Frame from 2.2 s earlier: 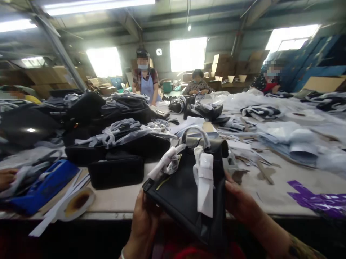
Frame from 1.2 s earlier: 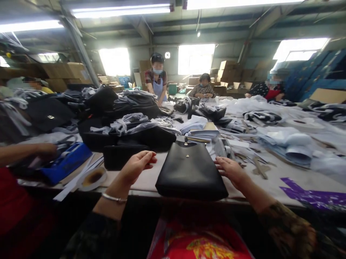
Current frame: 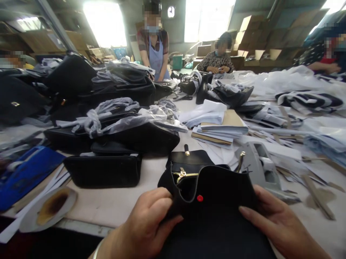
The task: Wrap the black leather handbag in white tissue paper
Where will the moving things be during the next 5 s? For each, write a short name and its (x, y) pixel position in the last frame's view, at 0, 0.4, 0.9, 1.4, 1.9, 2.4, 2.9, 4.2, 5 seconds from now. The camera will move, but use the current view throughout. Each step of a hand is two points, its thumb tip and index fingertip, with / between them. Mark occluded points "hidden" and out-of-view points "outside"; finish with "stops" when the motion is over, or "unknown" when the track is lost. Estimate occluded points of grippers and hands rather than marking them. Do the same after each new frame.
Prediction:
black leather handbag: (211, 212) (209, 207) (196, 212) (194, 219) (197, 219) (202, 241) stops
white tissue paper sheet: hidden hidden hidden hidden hidden (203, 110) (200, 111) (176, 172) (200, 214)
left hand: (177, 213)/(181, 213) (179, 214)/(181, 216) (186, 181)/(190, 166) (190, 191)/(192, 183) (201, 215)/(202, 189) (198, 222)/(202, 191) (186, 195)/(198, 188) unknown
right hand: (239, 207)/(233, 187) (237, 204)/(233, 188) (209, 181)/(207, 162) (198, 193)/(192, 180) (187, 150)/(191, 141) (207, 119)/(206, 116) (217, 104)/(215, 98) (194, 194)/(187, 182) (198, 217)/(197, 230)

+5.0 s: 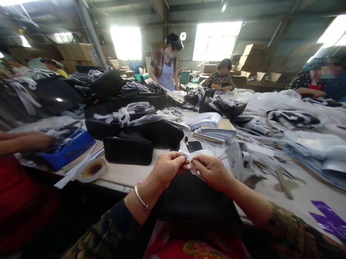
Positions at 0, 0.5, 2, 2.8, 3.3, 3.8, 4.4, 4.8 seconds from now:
white tissue paper sheet: (194, 160) (193, 162) (202, 160) (204, 165) (206, 171) (210, 180) (210, 183) (209, 183)
left hand: (190, 157)/(188, 161) (189, 160)/(190, 162) (204, 158)/(201, 146) (203, 156)/(200, 160) (203, 158)/(201, 164) (206, 161)/(199, 172) stops
right hand: (193, 162)/(191, 170) (193, 163)/(189, 168) (210, 162)/(212, 168) (214, 155)/(209, 157) (210, 160)/(208, 165) (214, 167)/(211, 170) (215, 167)/(210, 170) (211, 168)/(209, 172)

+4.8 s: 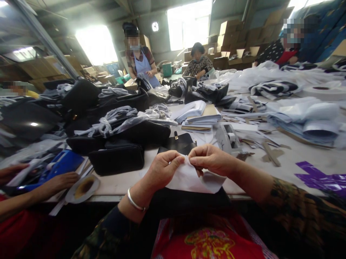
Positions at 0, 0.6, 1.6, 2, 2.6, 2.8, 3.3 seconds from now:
white tissue paper sheet: (190, 176) (192, 175) (186, 166) (181, 170) (177, 174) (177, 178) (183, 184)
left hand: (185, 158)/(181, 168) (184, 162)/(184, 166) (182, 158)/(173, 165) (174, 174)/(173, 176) (191, 180)/(192, 181) (188, 179)/(190, 184) (188, 182)/(184, 167)
right hand: (189, 161)/(190, 165) (186, 163)/(187, 164) (197, 169)/(188, 158) (235, 226)/(229, 226) (195, 186)/(188, 179) (192, 179)/(191, 185) (190, 177)/(198, 185)

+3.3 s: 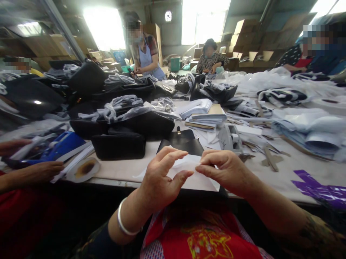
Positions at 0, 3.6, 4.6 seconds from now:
white tissue paper sheet: (187, 173) hidden (185, 161)
right hand: (194, 167)/(200, 176) (219, 120)/(217, 119) (187, 136)/(186, 137)

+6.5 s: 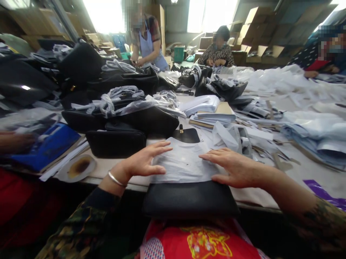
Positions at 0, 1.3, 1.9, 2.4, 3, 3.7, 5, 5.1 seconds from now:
white tissue paper sheet: (185, 161) (200, 166) (190, 163) (201, 148) (202, 143) (210, 140) (188, 140) (190, 146)
left hand: (166, 172)/(172, 149) (194, 192)/(172, 148) (166, 150)/(158, 138) (175, 145)/(161, 133) (201, 168)/(196, 159) (211, 163)/(204, 150) (163, 134)/(164, 135) (163, 139)/(166, 140)
right hand: (214, 175)/(200, 158) (211, 124)/(211, 123) (204, 139)/(205, 139) (201, 120)/(204, 119) unknown

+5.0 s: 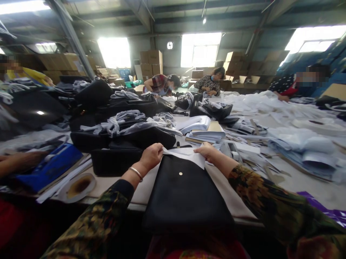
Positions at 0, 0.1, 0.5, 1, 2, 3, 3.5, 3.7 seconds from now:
white tissue paper sheet: (185, 155) (186, 161) (188, 171) (184, 178) (185, 177) (185, 180) (185, 176) (190, 177)
left hand: (162, 150)/(163, 151) (163, 155)/(165, 155) (168, 176)/(169, 178) (165, 182)/(164, 186) (196, 177)/(190, 159) (188, 188)/(185, 167) (188, 191)/(185, 168) (188, 193)/(186, 168)

